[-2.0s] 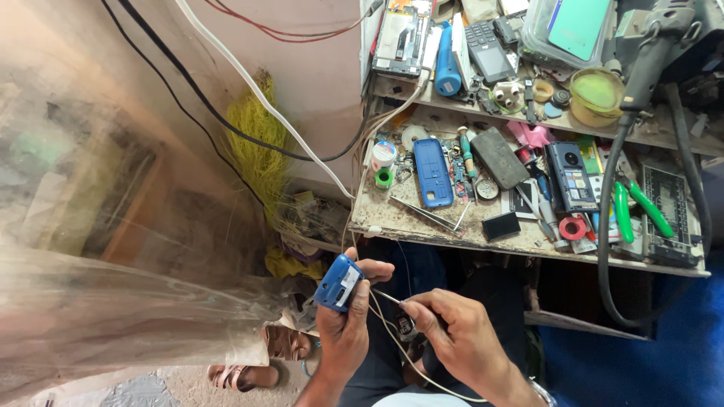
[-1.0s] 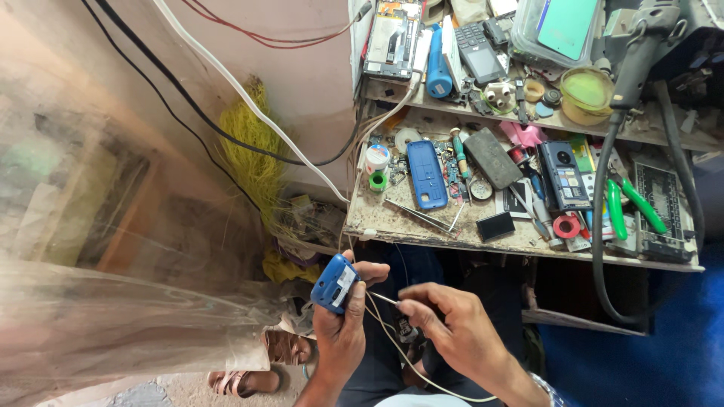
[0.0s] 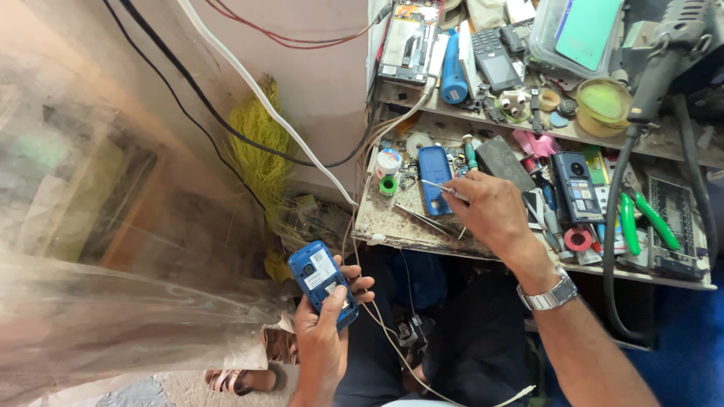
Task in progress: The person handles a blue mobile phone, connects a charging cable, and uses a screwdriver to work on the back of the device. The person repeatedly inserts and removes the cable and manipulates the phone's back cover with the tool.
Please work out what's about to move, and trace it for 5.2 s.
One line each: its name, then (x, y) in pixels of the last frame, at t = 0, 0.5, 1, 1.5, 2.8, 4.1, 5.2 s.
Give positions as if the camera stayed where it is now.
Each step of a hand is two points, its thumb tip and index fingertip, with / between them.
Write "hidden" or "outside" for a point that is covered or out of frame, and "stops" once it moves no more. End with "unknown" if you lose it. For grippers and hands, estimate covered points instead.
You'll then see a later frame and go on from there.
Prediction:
blue mobile phone with open back: (324, 285) (338, 284) (352, 281) (348, 284) (348, 292) (353, 300) (356, 297)
small screwdriver with translucent handle: (451, 192) (453, 186) (403, 269) (407, 275) (405, 304) (405, 315) (404, 310)
left hand: (338, 288)/(336, 259) (317, 281)/(349, 254) (338, 287)/(360, 253) (324, 287)/(354, 257) (344, 312)/(363, 274) (353, 323)/(359, 272) (362, 320)/(362, 268)
right hand: (446, 194)/(448, 187) (439, 195)/(446, 191) (378, 279)/(378, 286) (382, 292)/(384, 269) (410, 315)/(415, 298) (404, 325)/(408, 305) (409, 316)/(405, 306)

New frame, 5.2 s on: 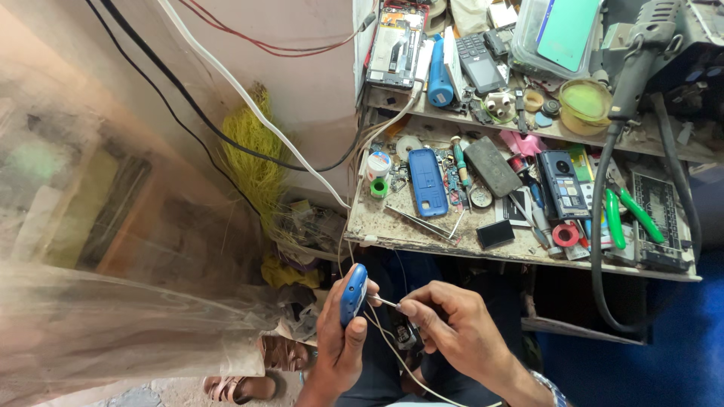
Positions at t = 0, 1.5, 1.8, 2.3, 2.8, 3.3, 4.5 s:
blue mobile phone with open back: (353, 295) (350, 291) (349, 287) (336, 296) (348, 296) (351, 317) (356, 305)
small screwdriver with translucent handle: (402, 308) (396, 301) (401, 302) (443, 179) (447, 206) (380, 296) (389, 309)
left hand: (360, 318)/(359, 267) (357, 313)/(355, 264) (352, 307)/(355, 269) (341, 302)/(339, 286) (348, 309)/(340, 288) (366, 318)/(357, 294) (357, 311)/(344, 296)
right hand: (406, 314)/(403, 304) (399, 308)/(397, 292) (401, 319)/(393, 283) (436, 188)/(439, 180) (434, 212)/(436, 212) (366, 306)/(369, 294) (396, 323)/(396, 304)

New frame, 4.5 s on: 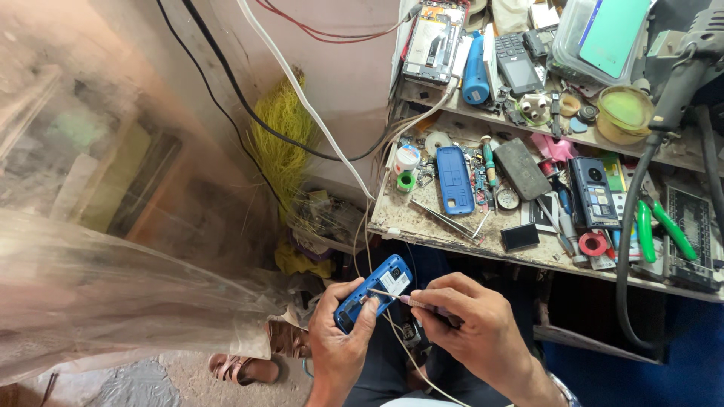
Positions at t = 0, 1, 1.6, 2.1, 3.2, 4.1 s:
blue mobile phone with open back: (372, 294) (365, 295) (364, 293) (367, 292) (367, 289) (316, 302)
left hand: (373, 300)/(361, 284) (367, 305)/(356, 285) (366, 305)/(357, 286) (368, 305)/(360, 286) (367, 301)/(359, 285) (330, 309)/(318, 276)
right hand: (414, 314)/(415, 295) (408, 319)/(416, 305) (413, 312)/(413, 310) (413, 314)/(410, 313) (414, 314)/(405, 307) (456, 195)/(470, 187)

